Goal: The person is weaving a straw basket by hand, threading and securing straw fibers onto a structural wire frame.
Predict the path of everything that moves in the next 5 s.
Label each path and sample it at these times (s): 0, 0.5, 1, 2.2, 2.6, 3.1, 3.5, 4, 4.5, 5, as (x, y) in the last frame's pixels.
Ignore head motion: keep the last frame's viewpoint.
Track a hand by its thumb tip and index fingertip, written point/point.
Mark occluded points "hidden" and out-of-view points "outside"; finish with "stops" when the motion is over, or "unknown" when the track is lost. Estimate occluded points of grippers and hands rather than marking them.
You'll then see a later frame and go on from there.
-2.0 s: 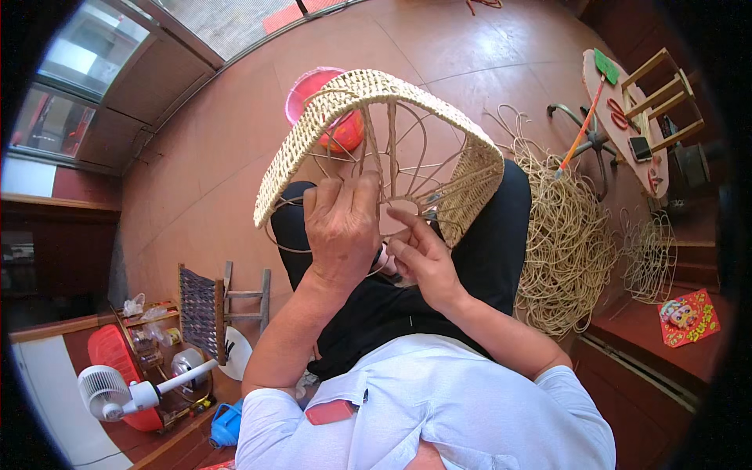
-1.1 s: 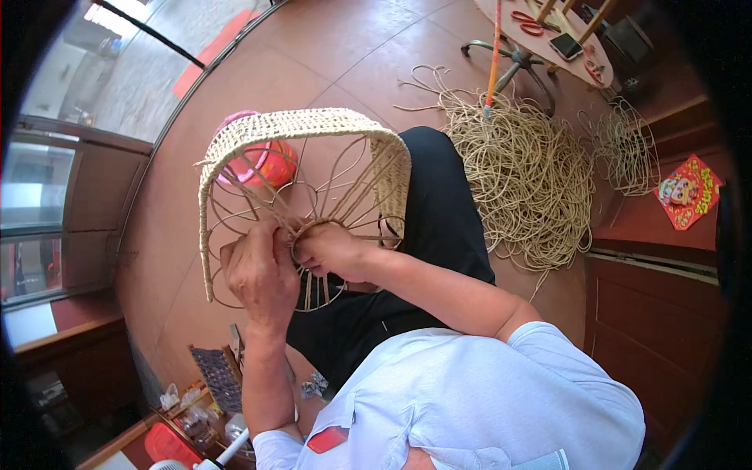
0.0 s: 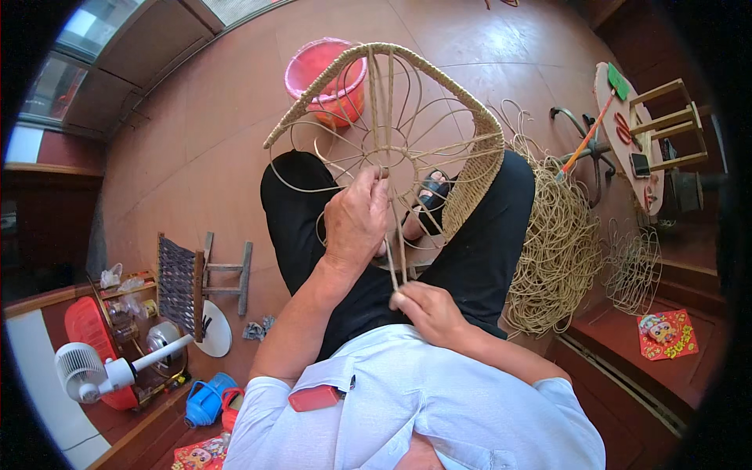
long straw strand: (396, 261) (422, 290) (426, 227) (357, 312) (285, 224) (271, 240) (288, 201) (243, 238) (270, 229) (242, 169)
left hand: (382, 182)/(380, 176) (383, 190)/(387, 179) (370, 195)/(375, 181) (326, 215)/(340, 222) (212, 287)/(228, 292) (205, 344)/(203, 353) (337, 230)/(334, 222) (159, 343)/(162, 345) (132, 248)/(119, 238) (331, 112)/(327, 107)
right hand: (397, 300)/(397, 303) (468, 201)/(458, 185) (398, 160)/(390, 140) (388, 144)/(384, 136) (377, 145)/(378, 139) (378, 144)/(378, 137) (373, 138)/(376, 131) (369, 136)/(373, 125) (378, 137)/(379, 128) (386, 139)/(385, 134)

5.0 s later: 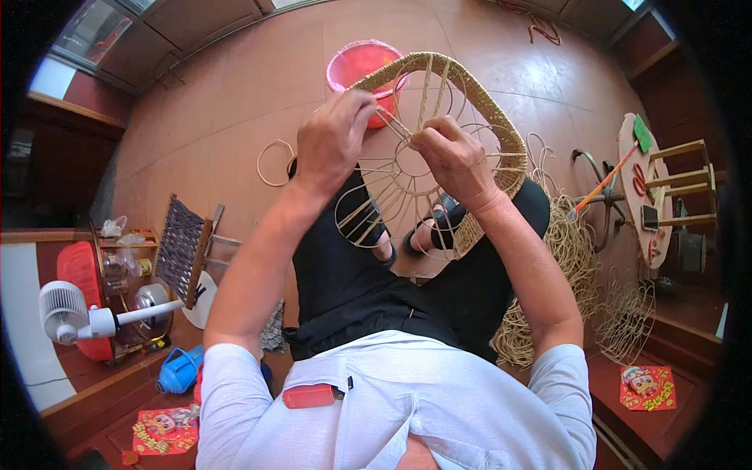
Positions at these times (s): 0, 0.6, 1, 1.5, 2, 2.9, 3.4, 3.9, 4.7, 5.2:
long straw strand: (277, 143) (274, 141) (270, 144) (271, 139) (400, 177) (292, 238) (361, 202) (266, 173) (284, 174) (285, 179)
left hand: (374, 108)/(371, 103) (386, 140)/(381, 125) (410, 154)/(406, 129) (403, 155)/(393, 153) (400, 207)/(392, 212) (168, 307)/(164, 303) (332, 238)/(329, 234) (139, 193)/(131, 175) (391, 149)/(385, 120) (417, 153)/(415, 128)

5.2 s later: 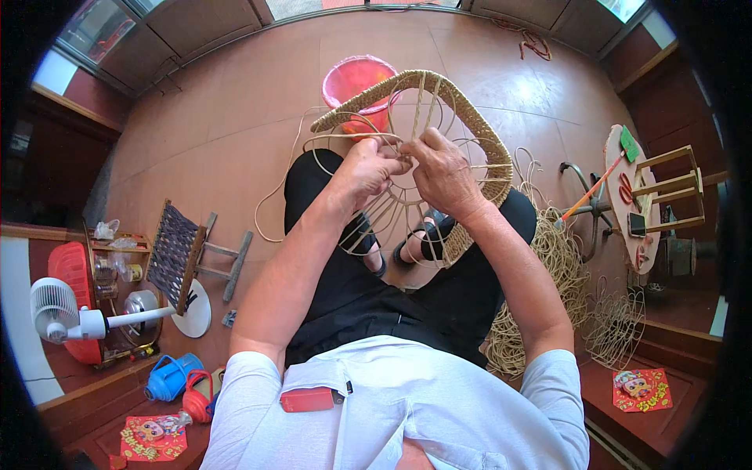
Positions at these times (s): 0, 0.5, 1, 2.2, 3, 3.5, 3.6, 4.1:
long straw strand: (280, 188) (282, 186) (379, 189) (343, 200) (314, 161) (251, 202) (244, 196) (242, 207)
left hand: (407, 165)/(405, 142) (394, 166)/(384, 165) (366, 205)/(361, 220) (347, 234)/(343, 220) (160, 207)/(159, 201) (366, 122)/(372, 125) (376, 118)/(376, 119) (381, 143)/(378, 141)
right hand: (423, 163)/(405, 149) (414, 160)/(406, 149) (401, 164)/(405, 149) (402, 160)/(405, 156) (399, 158)/(408, 154) (399, 152)/(409, 153) (399, 150)/(409, 151) (398, 161)/(403, 159)

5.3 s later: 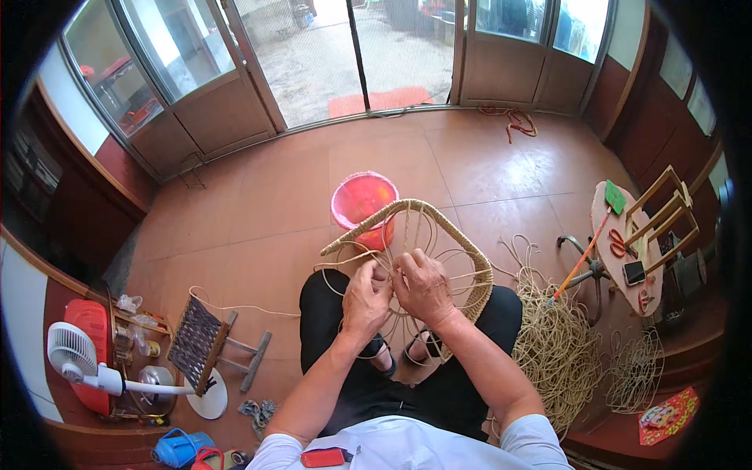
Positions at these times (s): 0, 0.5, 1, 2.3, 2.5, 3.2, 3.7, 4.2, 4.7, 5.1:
wire-frame straw basket: (405, 273) (404, 274) (404, 274) (404, 272) (415, 272) (453, 247) (428, 264) (411, 280) stops
long straw strand: (268, 311) (267, 313) (267, 314) (277, 316) (351, 298) (263, 284) (285, 290) (329, 346) (387, 289) (311, 304)
left hand: (391, 280)/(385, 274) (396, 274)/(389, 275) (397, 285)/(391, 287) (407, 319)/(404, 321) (301, 311)/(306, 320) (79, 307)/(86, 314) (78, 322)/(85, 328) (215, 326)/(212, 319) (368, 304)/(369, 304) (211, 333)/(210, 331)
right hand: (395, 270)/(400, 266) (396, 269)/(401, 265) (396, 269)/(402, 265) (398, 277)/(392, 267) (401, 269)/(399, 261) (437, 228)/(439, 224) (425, 244)/(430, 243) (415, 269)/(416, 262) (414, 268)/(417, 233) (412, 263)/(420, 228)

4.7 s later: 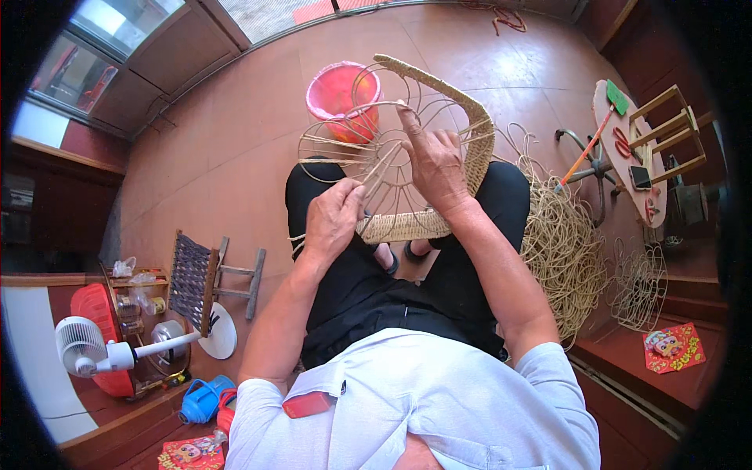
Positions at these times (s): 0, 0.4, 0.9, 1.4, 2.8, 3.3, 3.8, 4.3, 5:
wire-frame straw basket: (402, 155) (399, 158) (400, 156) (398, 154) (410, 153) (404, 133) (440, 115) (425, 123) (389, 153)
long straw strand: (378, 170) (297, 201) (316, 189) (303, 174) (277, 256) (288, 157) (292, 144) (288, 146) (318, 198)
left hand: (360, 190)/(361, 191) (200, 263)/(200, 262) (232, 214)/(229, 196) (375, 170)/(368, 157) (368, 109)/(383, 76) outside outside outside (481, 183)/(510, 184)
right hand: (407, 145)/(405, 105) (403, 140)/(408, 99) (401, 145)/(404, 132) (407, 141)/(410, 129) (418, 152)/(418, 149) (430, 165)/(427, 160) (435, 170)/(428, 160) (431, 170)/(423, 161) (419, 150)/(418, 145)

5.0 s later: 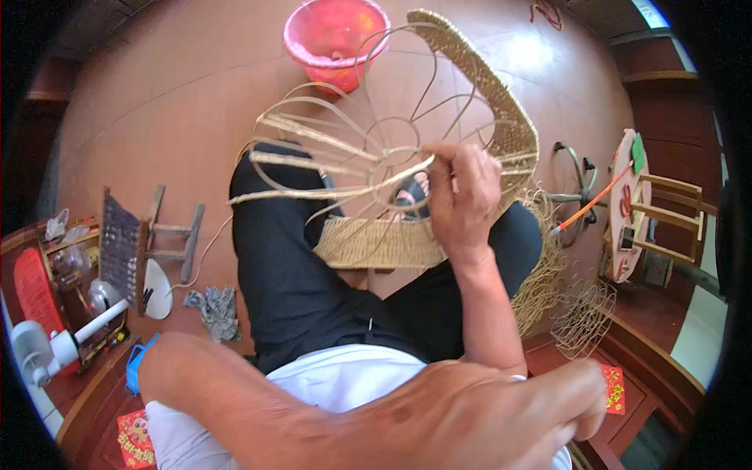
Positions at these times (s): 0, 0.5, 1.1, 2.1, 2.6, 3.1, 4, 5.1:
wire-frame straw basket: (397, 150) (412, 152) (418, 147) (419, 159) (407, 157) (416, 161) (410, 156) (414, 149)
long straw strand: (282, 195) (272, 174) (292, 147) (300, 211) (239, 203) (271, 247) (191, 247) (210, 285)
left hand: (553, 439)/(573, 433) (427, 209)/(432, 191) (410, 191)/(401, 135) (218, 290)/(204, 268) (118, 344)/(110, 341) (133, 267)/(123, 247) (292, 224)/(295, 168) (408, 198)/(412, 178)
right hand: (439, 160)/(442, 156) (439, 148)/(446, 147) (431, 152)/(431, 140) (420, 147)/(434, 138) (411, 141)/(423, 136) (428, 131)/(442, 127) (426, 149)/(430, 137) (423, 150)/(430, 139)

